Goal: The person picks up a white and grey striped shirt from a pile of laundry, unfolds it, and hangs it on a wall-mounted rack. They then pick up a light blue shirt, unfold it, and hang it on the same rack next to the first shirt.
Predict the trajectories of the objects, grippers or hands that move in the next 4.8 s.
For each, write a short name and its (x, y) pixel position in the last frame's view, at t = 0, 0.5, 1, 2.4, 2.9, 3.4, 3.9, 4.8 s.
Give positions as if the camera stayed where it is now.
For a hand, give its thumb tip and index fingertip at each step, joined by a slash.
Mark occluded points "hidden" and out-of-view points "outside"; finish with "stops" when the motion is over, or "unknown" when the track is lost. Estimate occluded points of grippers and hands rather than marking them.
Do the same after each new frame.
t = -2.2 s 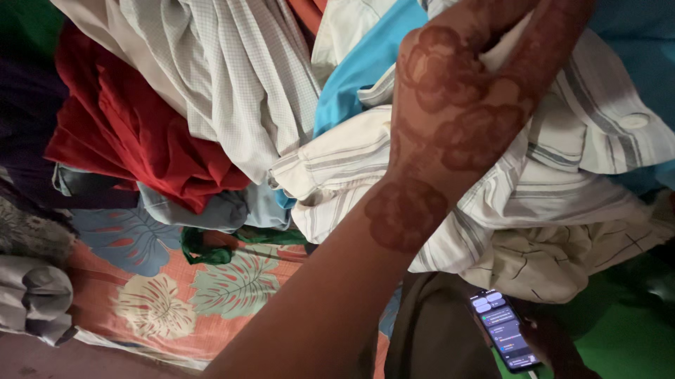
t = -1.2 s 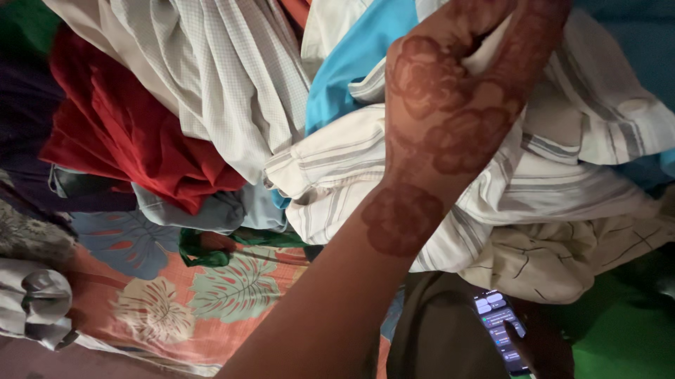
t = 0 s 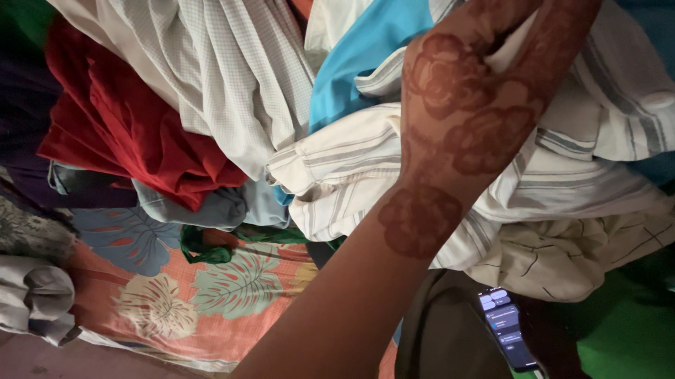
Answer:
left hand: (537, 60)/(548, 9) (564, 40)/(555, 13) (562, 43)/(557, 17) unknown
right hand: (519, 315)/(515, 291) (499, 329)/(518, 300) (519, 319)/(520, 296) outside unknown

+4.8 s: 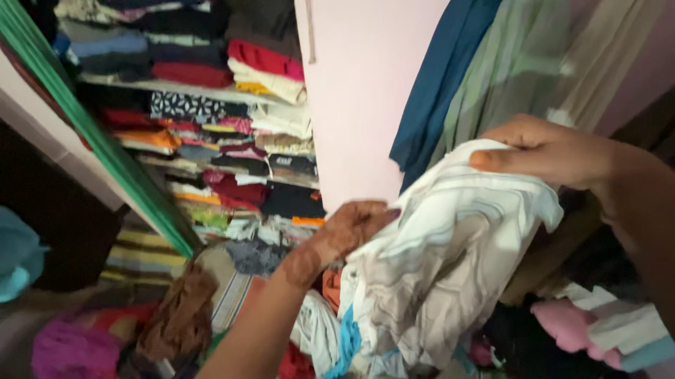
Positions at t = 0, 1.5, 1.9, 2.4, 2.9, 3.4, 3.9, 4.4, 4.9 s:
white and grey striped shirt: (438, 263) (415, 258) (412, 277) (430, 288) (460, 277) (458, 268) (459, 268) (487, 265) (518, 268)
left hand: (394, 219)/(394, 232) (479, 135)/(470, 154) (488, 169)/(479, 182) (494, 141)/(452, 179) (467, 153)/(449, 188) (476, 148)/(448, 186) (497, 146)/(474, 178) (449, 164)/(434, 196) (408, 181)/(384, 199)
right hand: (472, 161)/(465, 180) (505, 195)/(497, 196) (534, 193)/(516, 185) (491, 183)/(471, 189) (483, 178)/(472, 185) (483, 181)/(470, 190) (480, 184)/(512, 208) (548, 136)/(526, 155) (559, 139)/(550, 167)

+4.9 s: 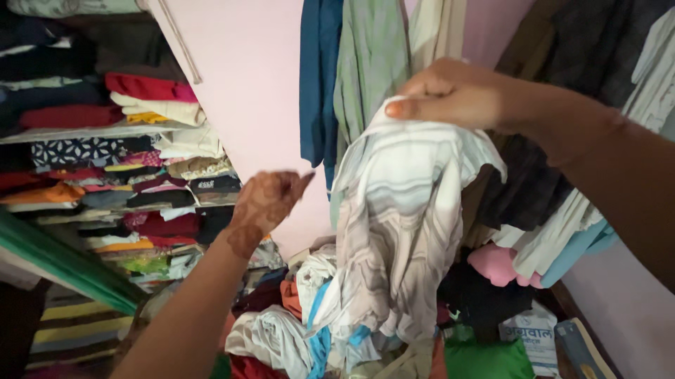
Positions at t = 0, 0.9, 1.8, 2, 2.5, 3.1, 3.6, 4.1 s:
white and grey striped shirt: (401, 226) (384, 240) (345, 235) (363, 229) (411, 245) (425, 234) (418, 236) (413, 227)
left hand: (310, 177)/(296, 199) (418, 88)/(379, 126) (377, 90)/(385, 92) (365, 84)/(377, 80) (363, 92)/(378, 83) (390, 121)/(391, 129) (383, 108)/(381, 93) (599, 249)/(625, 234)
right hand: (396, 113)/(406, 137) (410, 116)/(399, 118) (456, 152)/(442, 146) (442, 84)/(407, 101) (416, 111)/(418, 145) (429, 100)/(471, 132) (423, 107)/(453, 128) (386, 125)/(419, 149)

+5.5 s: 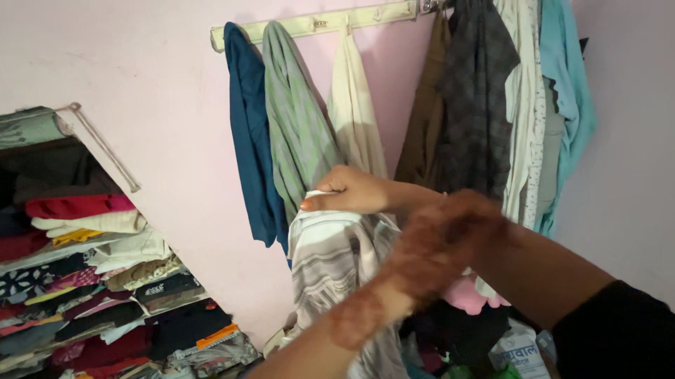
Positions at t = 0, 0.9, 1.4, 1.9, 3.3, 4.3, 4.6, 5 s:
white and grey striped shirt: (337, 272) (372, 288) (367, 286) (371, 278) (374, 266) (313, 274) (334, 264) (369, 266)
left hand: (478, 243)/(493, 213) (294, 220)/(304, 204) (300, 204)/(298, 182) (330, 181)/(342, 183) (323, 172)/(331, 176) (339, 145)/(300, 180) (328, 149)/(328, 165) (355, 152)/(349, 161)
right hand: (305, 205)/(331, 219) (337, 205)/(364, 214) (337, 203)/(356, 217) (343, 184)/(372, 191) (358, 186)/(364, 179) (384, 183)/(388, 187) (352, 162)/(364, 184) (359, 182)/(356, 199)

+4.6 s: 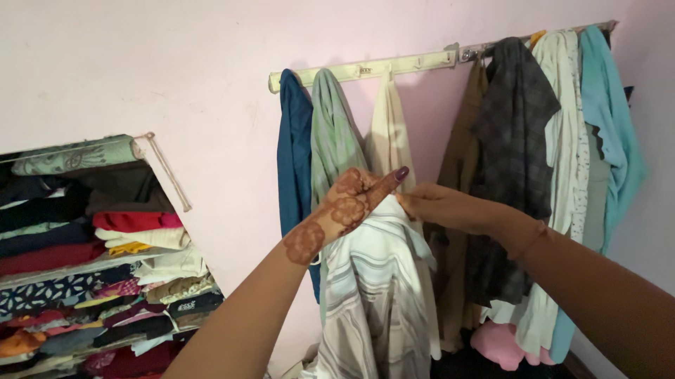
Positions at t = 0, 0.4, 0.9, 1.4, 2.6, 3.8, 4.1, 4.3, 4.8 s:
white and grey striped shirt: (374, 290) (407, 293) (430, 288) (435, 297) (393, 199) (362, 141) (360, 141) (361, 144) (368, 162)
left hand: (377, 184)/(375, 198) (400, 188)/(394, 196) (372, 237)/(357, 257) (376, 233)/(373, 233) (377, 111)/(381, 116) (329, 56)/(331, 55) (332, 59)/(331, 59) (335, 58)/(327, 64) (337, 82)/(332, 79)
right hand: (396, 199)/(406, 221) (402, 215)/(398, 232) (430, 188)/(433, 216) (412, 223)/(425, 238) (412, 108)/(408, 104) (354, 53)/(355, 47) (354, 61)/(353, 53) (354, 65)/(354, 60) (357, 82)/(358, 77)

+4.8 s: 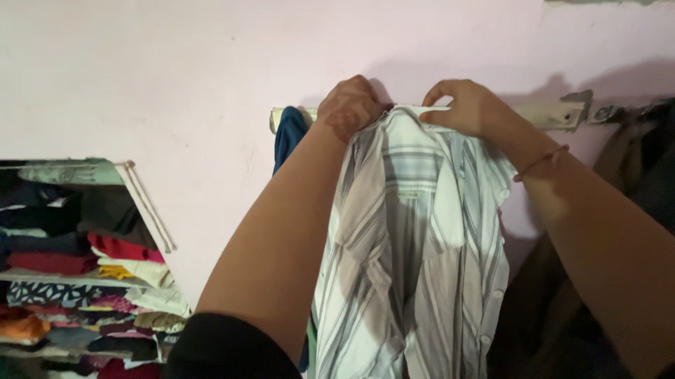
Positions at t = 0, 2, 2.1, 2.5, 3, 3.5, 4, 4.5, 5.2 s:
white and grey striped shirt: (409, 247) (422, 285) (422, 289) (420, 292) (427, 308) (415, 328) (421, 308) (414, 314) (414, 305)
left hand: (390, 112)/(383, 104) (390, 210)/(405, 204) (386, 218)/(401, 211) (393, 237)/(399, 234) (398, 251)/(397, 252) (418, 285)/(405, 255) (359, 261)/(353, 269) (354, 265)/(361, 264) (361, 287)/(384, 295)
right hand: (423, 119)/(428, 107) (429, 217)/(441, 202) (432, 221)/(445, 207) (456, 232)/(450, 238) (424, 275)/(440, 276) (416, 289)/(426, 278) (472, 315)/(486, 300) (506, 324)/(508, 311) (465, 303)/(471, 296)

